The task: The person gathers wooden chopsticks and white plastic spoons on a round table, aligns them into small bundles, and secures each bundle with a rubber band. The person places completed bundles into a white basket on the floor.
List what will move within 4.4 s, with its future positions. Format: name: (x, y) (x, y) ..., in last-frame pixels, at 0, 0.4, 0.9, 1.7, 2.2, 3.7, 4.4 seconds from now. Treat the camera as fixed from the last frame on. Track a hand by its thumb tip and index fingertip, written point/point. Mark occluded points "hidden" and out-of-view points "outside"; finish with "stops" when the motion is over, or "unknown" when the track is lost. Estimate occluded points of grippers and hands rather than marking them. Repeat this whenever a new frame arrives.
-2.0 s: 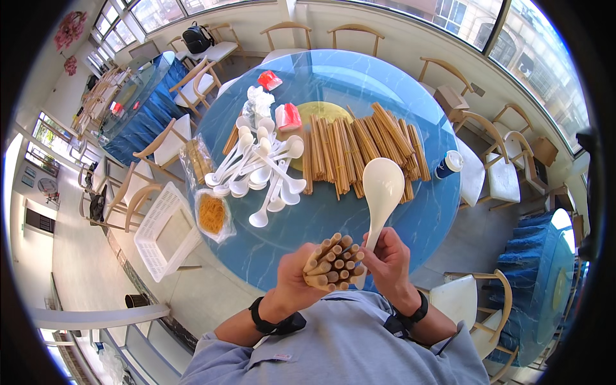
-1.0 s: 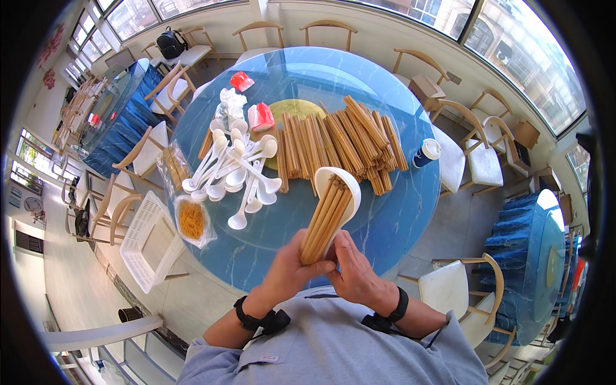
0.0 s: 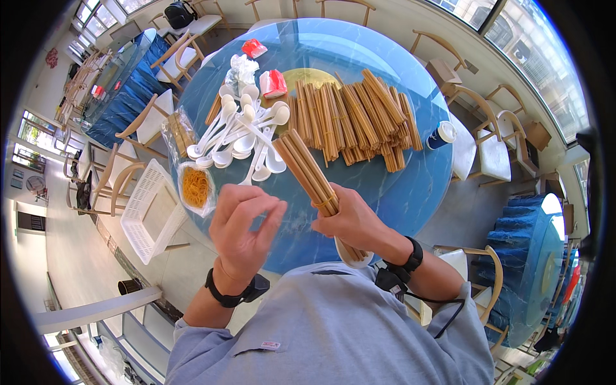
wooden chopstick bundle: (322, 197) (311, 199) (314, 197) (299, 209) (329, 197) (365, 170) (370, 174)
white plastic spoon: (346, 258) (331, 272) (337, 273) (320, 275) (345, 271) (335, 249) (342, 247)
yellow rubber band: (325, 202) (316, 199) (316, 193) (274, 171) (234, 159) (322, 216) (316, 214)
left hand: (291, 208)/(277, 196) (298, 209)/(296, 198) (298, 203)/(298, 186) (265, 177)/(270, 158) (224, 154)/(229, 150) (319, 225)/(315, 213) (268, 199)/(278, 205)
right hand: (316, 222)/(318, 207) (302, 233)/(299, 212) (307, 228)/(309, 211) (287, 234)/(283, 216) (320, 232)/(321, 212) (328, 216)/(335, 188) (339, 213)/(343, 191)

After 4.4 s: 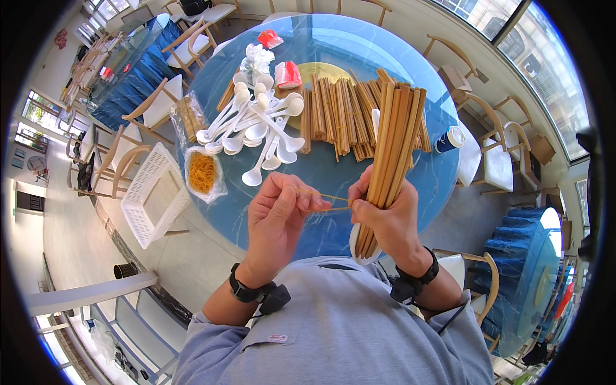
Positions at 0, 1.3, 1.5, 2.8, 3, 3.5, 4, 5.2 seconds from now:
wooden chopstick bundle: (387, 168) (348, 221) (352, 226) (342, 207) (348, 204) (318, 189) (354, 185) (333, 166)
white plastic spoon: (355, 239) (404, 260) (422, 206) (374, 264) (368, 266) (296, 181) (332, 168) (332, 214)
yellow rubber band: (334, 203) (330, 195) (342, 196) (339, 210) (344, 202) hidden hidden (327, 175)
left hand: (288, 184)/(297, 191) (333, 233)/(356, 180) (343, 216)/(361, 181) (332, 192)/(341, 169) (333, 185)/(346, 179) (339, 194)/(339, 187) (350, 225)/(354, 213) (340, 192)/(333, 185)
right hand: (354, 205)/(361, 183) (354, 252)/(348, 237) (363, 226)/(358, 217) (341, 240)/(339, 232) (343, 243)/(338, 236) (330, 234)/(332, 224) (352, 229)/(350, 219) (373, 223)/(373, 219)

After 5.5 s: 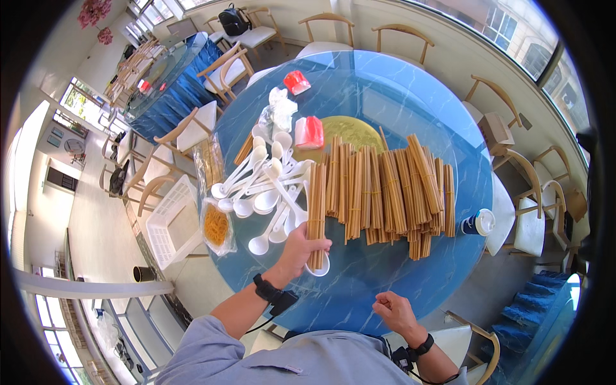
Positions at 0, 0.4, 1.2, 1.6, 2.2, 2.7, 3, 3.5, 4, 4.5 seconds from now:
wooden chopstick bundle: (316, 216) (315, 274) (183, 231) (197, 219) (198, 209) stops
white plastic spoon: (317, 269) (308, 316) (193, 244) (195, 221) (197, 217) (197, 217) hidden hidden hidden hidden
wooden chopstick bundle: hidden hidden hidden hidden hidden hidden hidden (361, 200) (366, 187) (325, 247)
left hand: (330, 244)/(324, 234) (321, 299)/(318, 285) (189, 233)/(189, 235) (204, 224)/(203, 225) (204, 229)/(204, 228) (252, 236)/(254, 226) (274, 239)/(272, 222) (264, 266)/(261, 248) (263, 292)/(263, 276) (282, 270)/(293, 256)
right hand: (375, 306)/(378, 300) (377, 301)/(378, 295) (340, 314)/(345, 311) (303, 325)/(310, 324) (284, 321)/(291, 319) (309, 319)/(317, 314) (335, 337)/(341, 334) (356, 238)/(367, 230) (354, 219)/(364, 215) (320, 279)/(317, 266)

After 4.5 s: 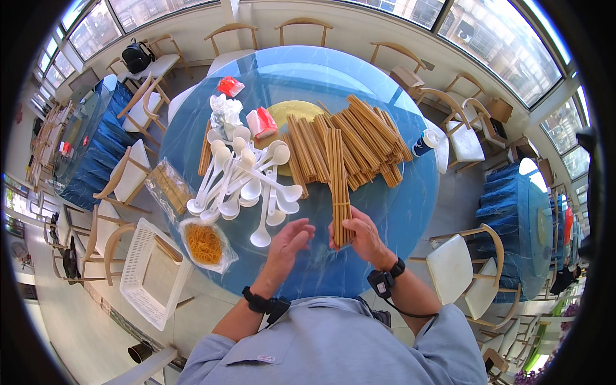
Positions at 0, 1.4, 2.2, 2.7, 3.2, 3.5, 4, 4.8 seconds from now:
wooden chopstick bundle: (339, 188) (294, 331) (310, 321) (309, 263) (328, 260) (349, 244) (307, 257) (303, 259)
yellow rubber band: (341, 204) hidden hidden (307, 259) (327, 256) (336, 245) hidden hidden
left hand: (307, 235)/(306, 221) (328, 343)/(308, 327) (269, 256)/(274, 270) (260, 255)/(272, 265) (281, 247)/(287, 259) (302, 247)/(307, 259) (314, 245)/(305, 222) (273, 204)/(275, 210)
right hand: (346, 221)/(334, 215) (311, 298)/(316, 285) (311, 344)/(322, 319) (334, 246)/(340, 228) (354, 245)/(361, 240) (337, 256)/(367, 205) (300, 271)/(300, 266) (305, 277)/(313, 281)

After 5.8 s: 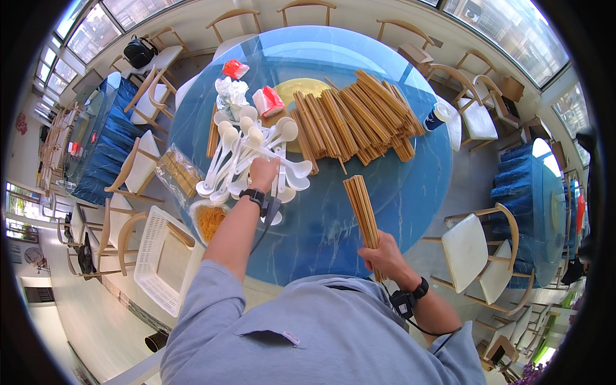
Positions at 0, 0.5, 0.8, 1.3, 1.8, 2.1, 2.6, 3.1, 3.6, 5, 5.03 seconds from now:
wooden chopstick bundle: (367, 226) (376, 227) (382, 176) (325, 188) (329, 212) (315, 242) (333, 243) (367, 220) (360, 217) (370, 229) (370, 229)
white plastic spoon: (281, 160) (274, 148) (301, 166) (301, 196) (301, 232) (291, 270) (315, 259) (350, 234) (341, 223) (338, 237) (337, 238)
yellow rubber band: hidden hidden hidden hidden hidden hidden hidden (312, 207) (334, 223) (311, 240) (311, 238)
left hand: (279, 158)/(274, 168) (278, 151)/(274, 156) (300, 160)/(299, 168) (313, 185)/(311, 190) (314, 204)/(321, 198) (327, 244)/(324, 209) (334, 224)/(337, 206) (301, 201)/(311, 189) (329, 226)/(336, 207) (291, 245)/(297, 241) (289, 244)/(294, 241)
right hand: (363, 251)/(366, 247) (369, 248)/(373, 245) (365, 199)/(366, 198) (311, 219)/(306, 209) (317, 249)/(318, 233) (310, 278)/(311, 269) (316, 256)/(319, 253) (333, 228)/(337, 224) (336, 218)/(338, 217) (335, 233)/(337, 230) (333, 235)/(336, 233)

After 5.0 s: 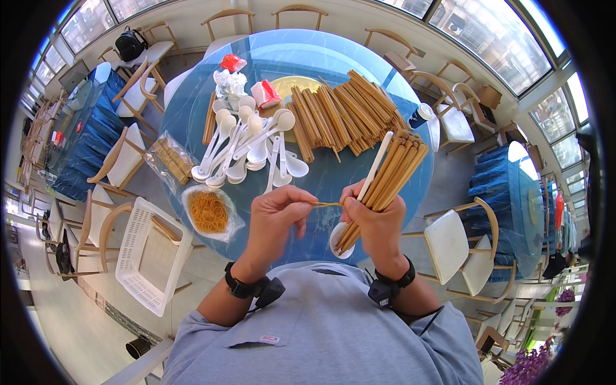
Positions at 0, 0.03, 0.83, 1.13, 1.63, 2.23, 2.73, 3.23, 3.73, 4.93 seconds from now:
wooden chopstick bundle: (381, 191) (381, 191) (337, 211) (298, 234) (308, 253) (348, 238) (380, 225) (328, 212) (286, 197) (162, 255)
white plastic spoon: (367, 183) (366, 183) (321, 207) (335, 215) (358, 229) (394, 205) (367, 229) (379, 240) (344, 236) (177, 266)
yellow rubber band: (327, 204) (327, 202) (255, 211) (261, 222) (291, 229) (325, 215) (359, 209) hidden hidden hidden
left hand: (308, 211)/(313, 207) (306, 209)/(311, 205) (269, 235)/(270, 184) (284, 255)/(282, 188) (279, 214)/(289, 187) (326, 193)/(332, 188) (359, 209)/(363, 196) (312, 185)/(295, 175) (326, 203)/(319, 194) (171, 259)/(166, 259)
right hand: (349, 196)/(352, 194) (348, 199)/(350, 196) (311, 229)/(318, 222) (294, 254)/(297, 242) (309, 252)/(309, 244) (349, 237)/(350, 229) (376, 244)/(379, 240) (348, 237)/(341, 225) (311, 226)/(300, 211) (351, 242)/(351, 242)

